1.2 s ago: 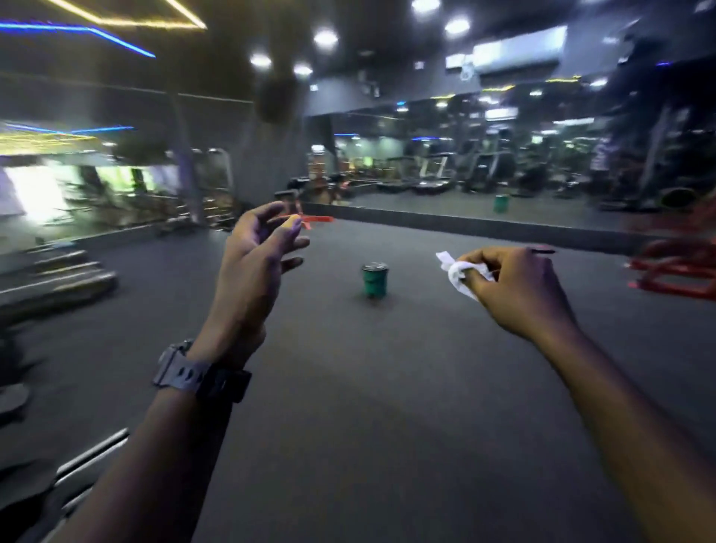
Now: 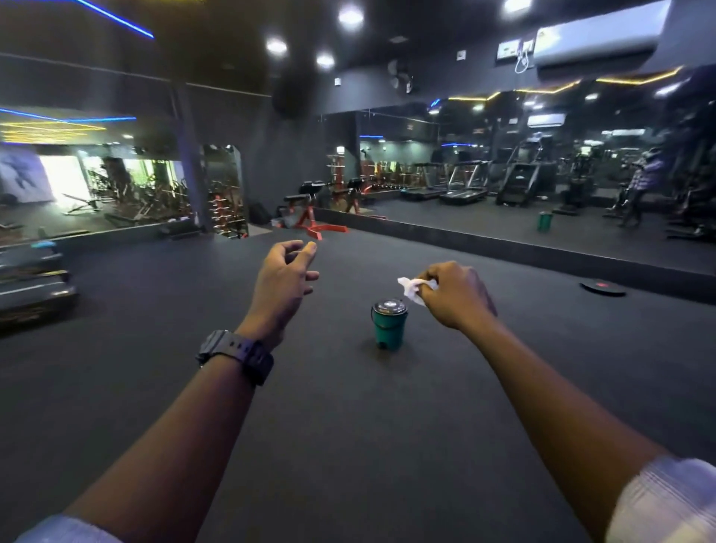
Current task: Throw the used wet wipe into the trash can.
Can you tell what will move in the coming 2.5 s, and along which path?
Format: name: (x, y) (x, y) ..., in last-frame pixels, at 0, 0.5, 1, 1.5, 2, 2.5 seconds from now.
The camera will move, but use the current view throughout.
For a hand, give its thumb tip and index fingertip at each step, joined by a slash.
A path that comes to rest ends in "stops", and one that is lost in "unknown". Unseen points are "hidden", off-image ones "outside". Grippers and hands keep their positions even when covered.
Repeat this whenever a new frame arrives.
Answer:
crumpled white wet wipe: (413, 289) (372, 256) (368, 240) (371, 226) (371, 232) (387, 239)
left hand: (310, 242)/(305, 243) (305, 220)/(309, 226) (333, 214)/(335, 220) (350, 205)/(353, 211) (359, 208)/(362, 214) (380, 216)/(382, 223)
right hand: (414, 284)/(412, 281) (374, 253)/(372, 252) (370, 237)/(370, 238) (373, 225)/(373, 226) (372, 231)/(373, 232) (389, 238)/(389, 239)

